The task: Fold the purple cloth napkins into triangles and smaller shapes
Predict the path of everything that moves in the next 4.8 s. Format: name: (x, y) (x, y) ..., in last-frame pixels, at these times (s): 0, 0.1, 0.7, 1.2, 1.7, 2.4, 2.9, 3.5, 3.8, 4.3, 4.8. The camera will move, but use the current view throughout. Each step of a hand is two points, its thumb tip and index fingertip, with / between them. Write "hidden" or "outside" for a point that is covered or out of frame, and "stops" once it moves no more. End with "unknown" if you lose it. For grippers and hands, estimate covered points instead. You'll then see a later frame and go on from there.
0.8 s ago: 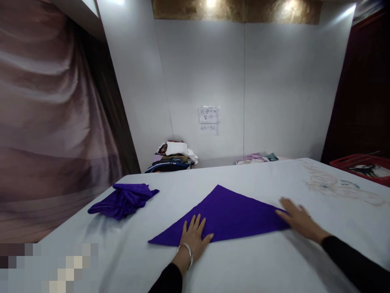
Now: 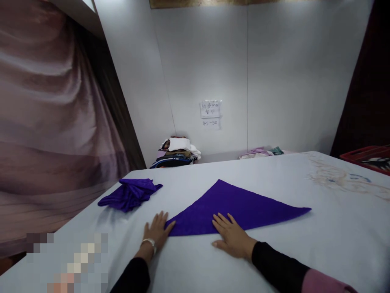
left hand: (173, 223)/(167, 214) (158, 222)/(150, 214) (211, 229)/(205, 214) (209, 228)/(204, 212) (210, 228)/(204, 213) (211, 230)/(204, 215) (210, 233)/(205, 217) (210, 234)/(206, 219) (210, 233)/(206, 215) (206, 229)/(204, 214) (166, 219)/(159, 214)
right hand: (213, 245)/(210, 221) (213, 245)/(211, 222) (213, 244)/(211, 222) (332, 210)/(333, 205) (225, 231)/(221, 210) (209, 220)/(202, 204) (217, 199)/(213, 188) (200, 218)/(193, 204) (211, 183)/(215, 176) (205, 229)/(203, 212) (206, 232)/(203, 216)

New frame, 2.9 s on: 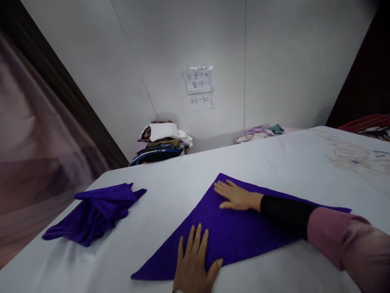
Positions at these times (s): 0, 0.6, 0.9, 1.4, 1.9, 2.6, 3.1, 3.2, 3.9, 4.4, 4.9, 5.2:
left hand: (218, 259)/(208, 231) (220, 261)/(210, 234) (219, 261)/(209, 230) (213, 255)/(207, 229) (153, 246)/(143, 237) outside/(144, 274) (138, 280)/(143, 281) (138, 281)/(142, 282) (135, 290)/(138, 291) stops
right hand: (221, 206)/(214, 188) (203, 243)/(190, 219) (210, 181)/(213, 170) (212, 259)/(205, 228) (213, 264)/(205, 232) (216, 261)/(207, 233) (218, 265)/(208, 241) (218, 266)/(208, 241) (185, 238)/(180, 241) (182, 236)/(181, 243) (177, 240)/(173, 239) outside

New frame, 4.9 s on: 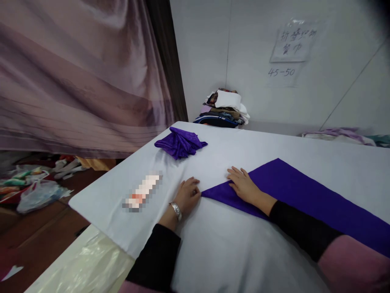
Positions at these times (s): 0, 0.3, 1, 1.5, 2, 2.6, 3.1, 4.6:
left hand: (199, 193)/(200, 196) (199, 193)/(200, 195) (229, 230)/(220, 199) (204, 203)/(198, 190) (197, 193)/(199, 192) (198, 193)/(199, 194) (195, 193)/(200, 191) (217, 212)/(209, 192)
right hand: (230, 183)/(225, 181) (212, 223)/(205, 198) stops

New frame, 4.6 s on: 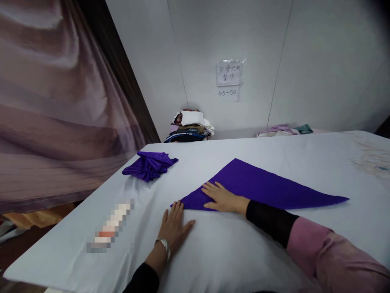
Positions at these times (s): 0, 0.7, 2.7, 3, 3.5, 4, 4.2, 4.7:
left hand: (192, 221)/(184, 204) (189, 222)/(181, 205) (185, 226)/(186, 211) (189, 218)/(182, 202) (238, 212)/(231, 193) (208, 205)/(200, 192) (182, 201)/(173, 193) (223, 200)/(214, 187)
right hand: (205, 208)/(201, 190) (221, 186)/(219, 174) (260, 203)/(253, 183) (233, 220)/(227, 197) stops

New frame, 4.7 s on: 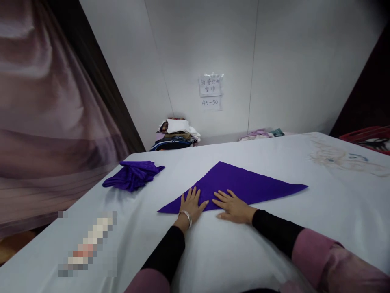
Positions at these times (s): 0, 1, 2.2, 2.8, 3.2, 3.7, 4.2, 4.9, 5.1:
right hand: (217, 217)/(212, 200) (237, 184)/(234, 173) (207, 186)/(203, 175) (224, 203)/(217, 189) (298, 182)/(295, 178) (230, 219)/(225, 196) (306, 184)/(305, 180) (203, 213)/(200, 195) (203, 214)/(199, 197)

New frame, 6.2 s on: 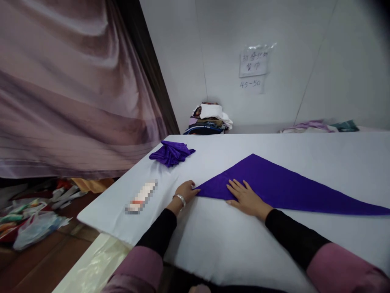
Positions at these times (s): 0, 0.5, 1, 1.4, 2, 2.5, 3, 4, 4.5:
purple cloth napkin folded into a triangle: (263, 181) (266, 180) (280, 181) (274, 179) (279, 180) (280, 180) (279, 180) (283, 181) (283, 181)
left hand: (199, 190)/(195, 188) (202, 178)/(195, 181) (246, 161)/(243, 152) (268, 192)/(266, 173) (272, 199)/(274, 191) (273, 199)/(275, 192) (273, 199)/(275, 192) (274, 199)/(276, 194) (274, 199)/(277, 195)
right hand: (227, 202)/(225, 185) (225, 203)/(225, 181) (234, 168)/(234, 159) (301, 173)/(295, 173) (336, 188)/(336, 186) (352, 189)/(353, 184) (362, 198)/(373, 186) outside outside

